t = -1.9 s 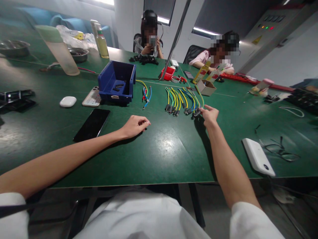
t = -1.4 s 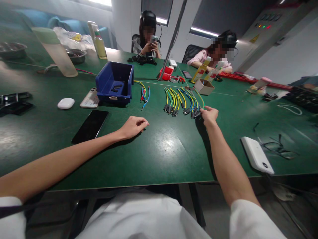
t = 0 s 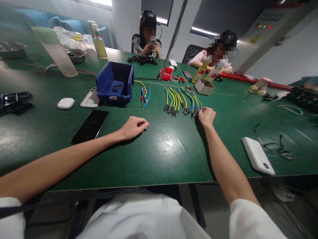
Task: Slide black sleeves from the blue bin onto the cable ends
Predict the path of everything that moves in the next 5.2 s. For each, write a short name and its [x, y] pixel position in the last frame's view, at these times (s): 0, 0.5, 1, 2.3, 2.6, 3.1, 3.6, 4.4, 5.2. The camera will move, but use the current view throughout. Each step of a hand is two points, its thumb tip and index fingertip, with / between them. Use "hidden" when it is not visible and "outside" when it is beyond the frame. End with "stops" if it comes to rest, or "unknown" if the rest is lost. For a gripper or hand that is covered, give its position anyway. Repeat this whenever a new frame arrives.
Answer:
left hand: [148, 125]/[149, 128] [149, 125]/[149, 129] [149, 125]/[149, 128] [119, 83]/[120, 79] [120, 83]/[121, 78] [121, 92]/[121, 90] [122, 90]/[123, 87] [125, 86]/[123, 84] [123, 87]/[119, 88]
right hand: [200, 111]/[202, 108] [200, 111]/[199, 110] [199, 111]/[198, 110] [199, 108]/[196, 106] [197, 109]/[195, 107] [193, 108]/[192, 108] [186, 109]/[184, 107] [164, 115]/[161, 113] [148, 107]/[149, 108]

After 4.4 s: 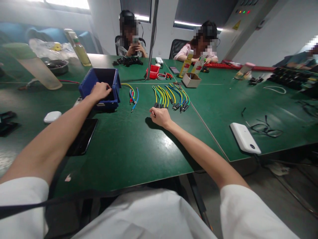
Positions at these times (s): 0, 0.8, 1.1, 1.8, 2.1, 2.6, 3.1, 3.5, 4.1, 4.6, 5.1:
blue cable with ring terminal: [138, 98] [138, 98] [137, 96] [138, 96] [138, 96] [138, 97] [137, 98] [138, 98] [139, 99] [141, 102] [146, 104]
black sleeve: hidden hidden hidden [115, 106] [123, 113] [126, 117] [129, 120] [133, 126] stops
left hand: [112, 91]/[109, 89] [108, 92]/[105, 94] [108, 92]/[104, 95] [119, 102]/[117, 111] [124, 108]/[121, 118] [128, 113]/[127, 120] [130, 116]/[129, 122] [139, 129]/[136, 126] [138, 129]/[136, 128] [137, 131]/[136, 127] [135, 129]/[136, 127]
right hand: [153, 114]/[150, 113] [136, 109]/[138, 109] [131, 105]/[137, 107] [136, 107]/[138, 103] [136, 105]/[139, 103] [137, 105]/[140, 106] [138, 104]/[140, 108] [136, 105]/[139, 107] [136, 105]/[140, 108] [138, 108]/[143, 111] [142, 112]/[148, 116]

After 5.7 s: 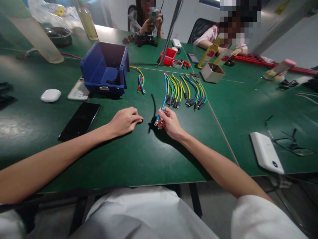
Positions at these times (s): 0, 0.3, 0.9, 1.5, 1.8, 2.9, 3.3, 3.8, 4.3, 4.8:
blue cable with ring terminal: [165, 97] [172, 97] [186, 102] [188, 106] [189, 108] stops
right hand: [158, 110]/[161, 114] [160, 110]/[161, 113] [161, 111]/[164, 112] [160, 113]/[163, 114] [158, 115]/[163, 115] [156, 117]/[160, 118] [155, 117]/[159, 118] [154, 119]/[159, 118] stops

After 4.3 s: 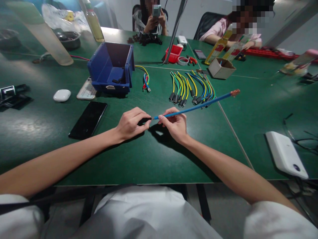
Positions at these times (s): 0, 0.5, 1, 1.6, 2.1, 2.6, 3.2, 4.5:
blue cable with ring terminal: [196, 107] [196, 107] [195, 107] [194, 106] [193, 107] [192, 107] [191, 105] [189, 112]
right hand: [159, 117]/[164, 117] [158, 117]/[163, 117] [158, 118]/[162, 117] [157, 119]/[161, 118] [156, 119]/[161, 118] [156, 120]/[161, 119] [156, 119]/[162, 118] [154, 121]/[158, 121]

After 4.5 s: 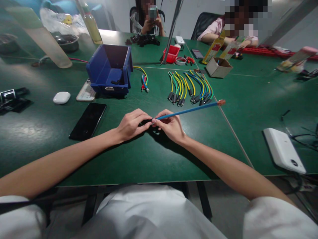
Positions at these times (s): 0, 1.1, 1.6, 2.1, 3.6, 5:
blue cable with ring terminal: [187, 111] [185, 109] [184, 107] [183, 107] [181, 108] [180, 106]
black sleeve: [148, 121] [152, 116] stops
left hand: [150, 124]/[152, 120] [148, 120]/[148, 116] stops
right hand: [153, 121]/[156, 120] [157, 115]/[161, 114] [166, 108]/[166, 110] [170, 106]/[171, 109] [165, 108]/[168, 111] [165, 107]/[166, 110]

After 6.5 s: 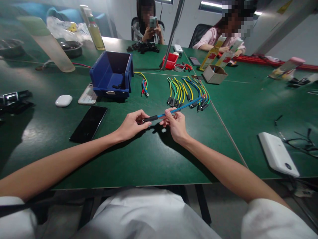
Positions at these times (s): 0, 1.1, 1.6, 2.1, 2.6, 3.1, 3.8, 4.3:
blue cable with ring terminal: [179, 109] [177, 109] [174, 107] [174, 102] [168, 100] [170, 90] [172, 76] [168, 72]
black sleeve: [152, 119] [153, 121] [153, 124] [155, 121] [158, 121] [164, 111] [171, 99] [169, 93]
left hand: [152, 124]/[148, 122] [155, 127]/[148, 124] [155, 130]/[149, 127] [152, 130]/[152, 123] [150, 128]/[151, 128] [149, 130]/[150, 131] stops
right hand: [166, 110]/[167, 113] [165, 112]/[168, 112] [156, 119]/[169, 102] [159, 115]/[171, 99] [159, 115]/[165, 101] unknown

